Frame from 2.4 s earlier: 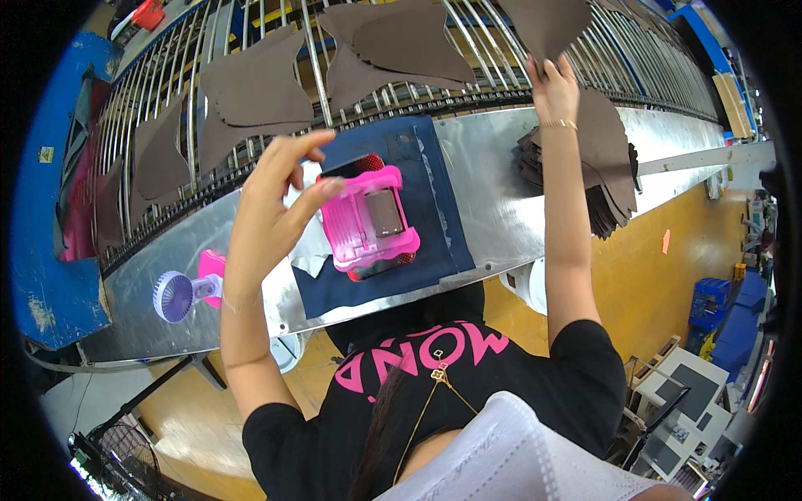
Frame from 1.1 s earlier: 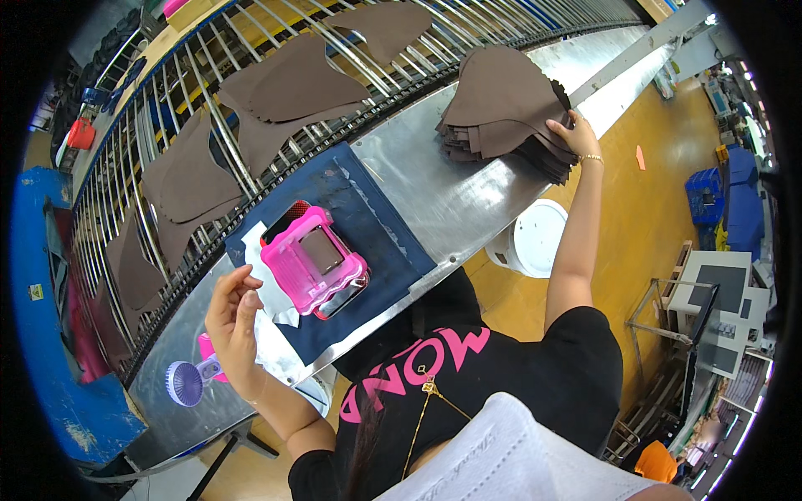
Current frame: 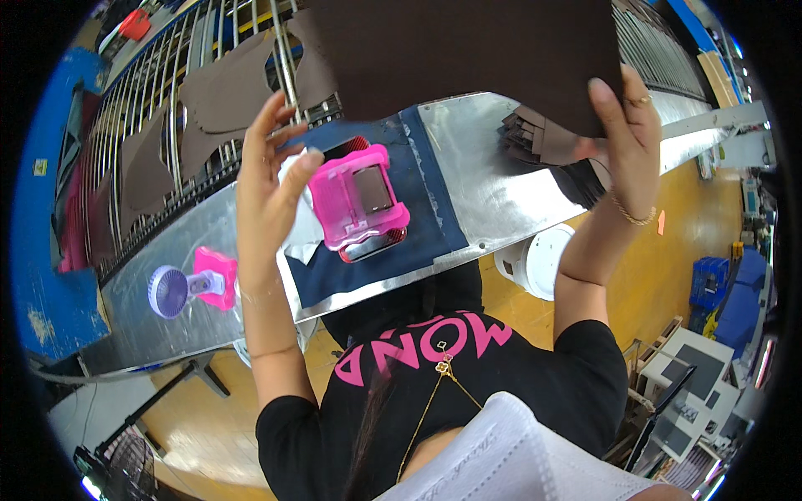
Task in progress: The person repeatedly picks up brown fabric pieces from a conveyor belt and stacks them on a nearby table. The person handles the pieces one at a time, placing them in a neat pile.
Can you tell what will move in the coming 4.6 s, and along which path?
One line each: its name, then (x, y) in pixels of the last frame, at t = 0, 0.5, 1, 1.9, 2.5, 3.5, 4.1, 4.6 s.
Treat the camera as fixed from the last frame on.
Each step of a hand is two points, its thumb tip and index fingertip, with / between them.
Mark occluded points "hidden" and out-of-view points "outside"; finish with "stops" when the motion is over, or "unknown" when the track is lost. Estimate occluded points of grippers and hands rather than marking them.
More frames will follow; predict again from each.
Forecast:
brown fabric piece: (470, 44) (259, 124) (351, 166) (528, 27) (476, 28) stops
brown fabric piece: hidden (568, 113) (568, 113) (568, 113) (568, 113) (586, 116) (317, 74) (253, 126)
left hand: (308, 149)/(288, 108) (170, 240)/(164, 231) (258, 213)/(257, 210) (312, 151)/(303, 125) (198, 195)/(204, 193) (213, 215)/(231, 228) (203, 173)/(204, 166) (163, 239)/(158, 231)
right hand: (594, 83)/(584, 59) (357, 169)/(387, 158) (445, 173)/(438, 165) (592, 50)/(594, 45) (550, 30)/(548, 24) (627, 148)/(635, 142) (432, 94)/(445, 67) (352, 173)/(372, 156)

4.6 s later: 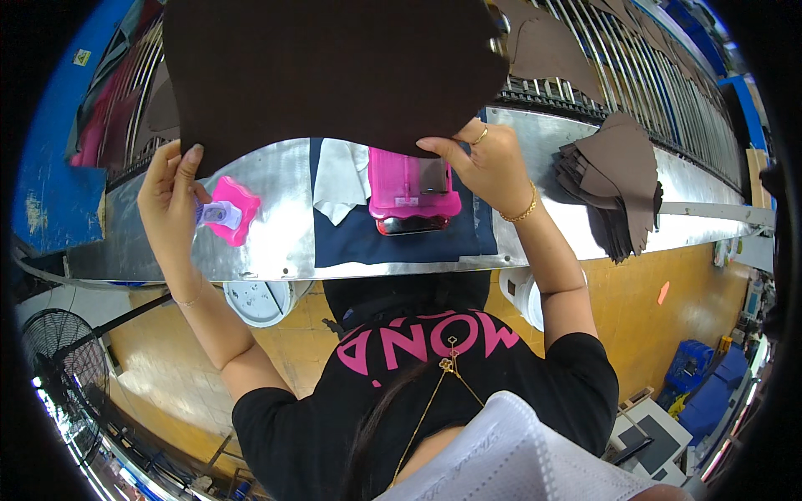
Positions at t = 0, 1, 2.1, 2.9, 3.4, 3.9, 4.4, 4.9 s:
brown fabric piece: (328, 69) (606, 204) (541, 7) (535, 19) stops
brown fabric piece: (623, 163) (623, 163) (623, 163) (623, 163) (624, 160) (629, 162) (593, 36) (335, 52)
left hand: (198, 152)/(194, 143) (496, 137)/(489, 131) (395, 20)/outside (339, 102)/(315, 61) (329, 121)/(305, 78) (328, 125)/(308, 81) (392, 95)/(373, 44) (199, 138)/(201, 129)
right hand: (421, 147)/(445, 138) (622, 245)/(619, 243) (540, 35)/(550, 35) (663, 181)/(662, 184) (638, 196)/(651, 203) (638, 198)/(652, 204) (655, 123)/(649, 97) (445, 127)/(472, 129)

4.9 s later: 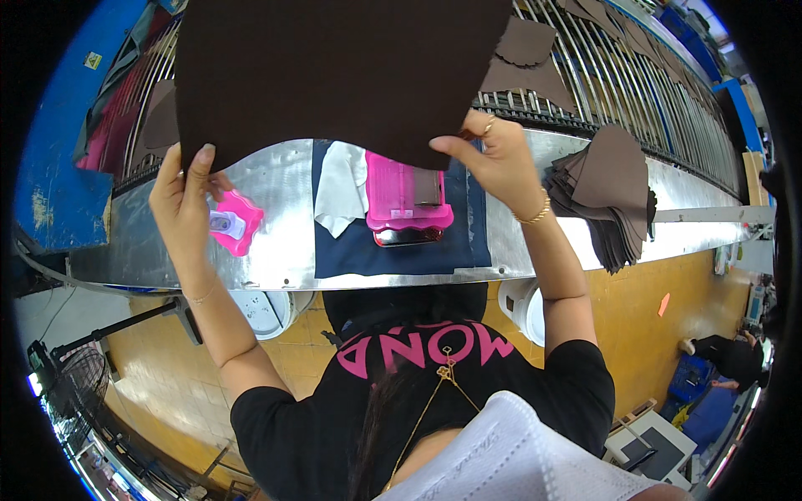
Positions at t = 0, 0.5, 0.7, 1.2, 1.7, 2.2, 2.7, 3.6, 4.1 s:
brown fabric piece: (336, 73) (337, 93) (412, 116) (582, 220) (616, 104) (549, 40) (517, 40) (477, 40) (477, 40)
left hand: (209, 149)/(211, 140) (231, 176)/(232, 174) (296, 176)/(296, 174) (462, 178)/(460, 169) (592, 54)/(590, 43) outside (349, 79)/(343, 24) (313, 165)/(299, 127) (329, 184)/(321, 191)
right hand: (437, 143)/(463, 145) (435, 171)/(443, 158) (482, 181)/(496, 180) (585, 235)/(588, 238) (620, 170)/(634, 157) (544, 78)/(545, 72) (502, 67)/(518, 74) (606, 113)/(594, 118) (636, 197)/(648, 194)

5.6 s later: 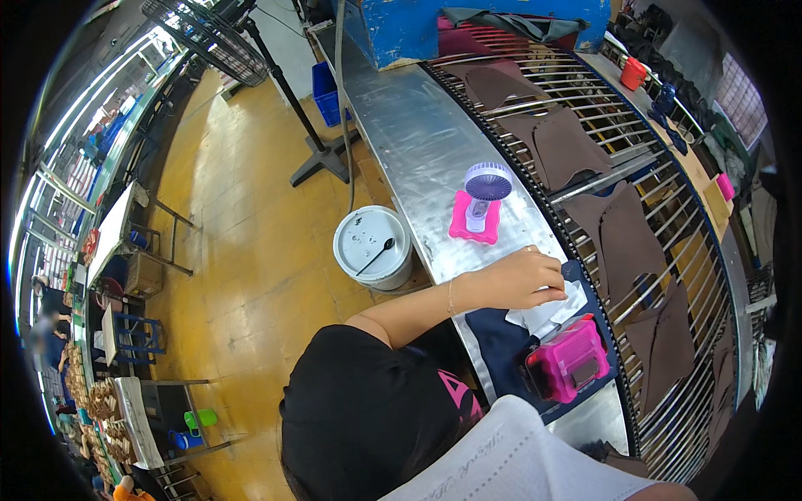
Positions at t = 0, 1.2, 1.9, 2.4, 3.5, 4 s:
brown fabric piece: hidden hidden hidden (708, 384) (632, 311) (621, 307)
left hand: (561, 301)/(556, 297) (570, 307)/(566, 303) (581, 309)/(577, 303) (611, 285)/(627, 250) (587, 224)/(588, 217) (559, 230)/(558, 227)
right hand: outside outside outside (639, 452)/(644, 447) (603, 371)/(607, 379) (594, 376)/(598, 385)

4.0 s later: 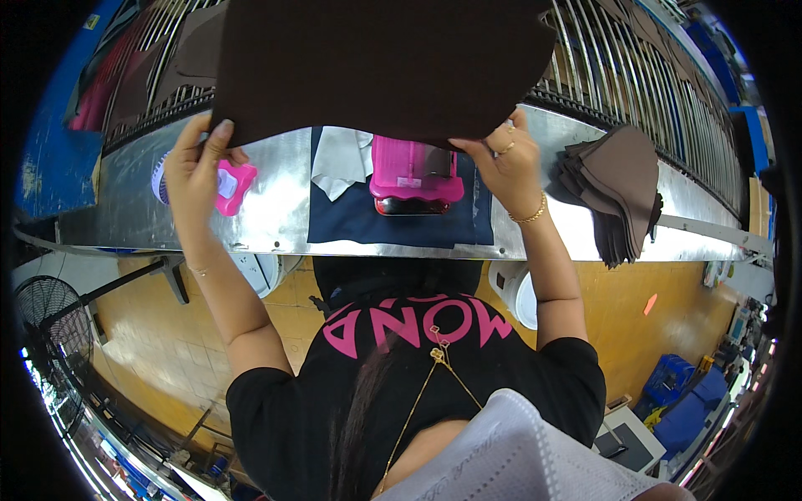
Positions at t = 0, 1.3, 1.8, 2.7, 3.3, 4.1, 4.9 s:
brown fabric piece: (376, 65) (645, 51) (588, 45) (546, 16) stops
brown fabric piece: (624, 167) (624, 167) (624, 167) (626, 169) (651, 106) (361, 59) (630, 148)
left hand: (228, 125)/(231, 119) (365, 74)/(371, 41) (297, 100)/(293, 70) (322, 124)/(326, 103) (390, 99)/(376, 44) (224, 145)/(225, 153) (495, 149)/(486, 139)
right hand: (456, 140)/(472, 142) (616, 69)/(623, 60) (599, 66)/(614, 83) (637, 217)/(649, 229) (682, 198)/(676, 183) (461, 149)/(465, 140) (646, 219)/(650, 211)

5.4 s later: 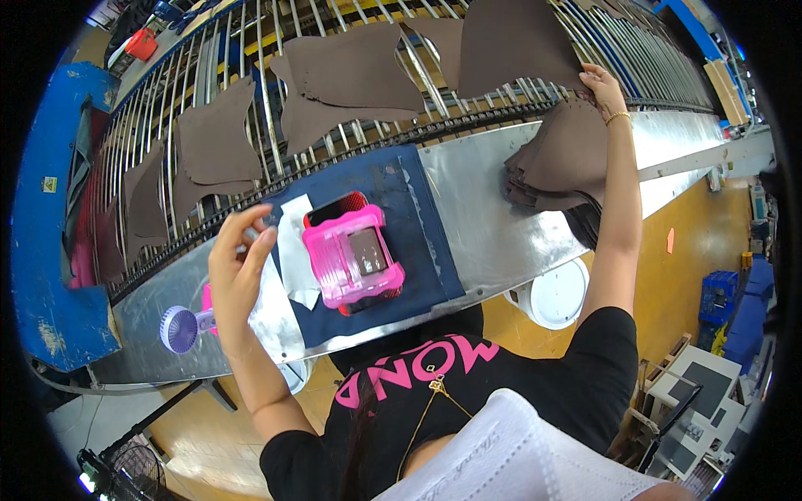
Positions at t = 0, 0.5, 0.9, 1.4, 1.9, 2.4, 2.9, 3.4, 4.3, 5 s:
brown fabric piece: (516, 44) (493, 58) (474, 64) stops
brown fabric piece: (571, 148) (571, 148) (571, 148) (571, 148) (574, 152) (580, 162) (470, 94) (252, 169) (511, 245) (502, 99)
left hand: (273, 233)/(269, 211) (256, 247)/(250, 231) (260, 257)/(254, 240) (275, 262)/(271, 246) (278, 273)/(275, 257) (283, 269)/(280, 253) (300, 195)/(278, 150) (169, 289)/(162, 274) (396, 238)/(390, 230) (406, 27)/outside
right hand: (579, 74)/(579, 67) (544, 73)/(544, 66) (577, 89)/(580, 81) (604, 186)/(623, 191) (608, 190)/(622, 202) (626, 196)/(627, 194) (622, 122)/(611, 100) (356, 236)/(372, 221) (555, 234)/(559, 231) (581, 122)/(579, 122)

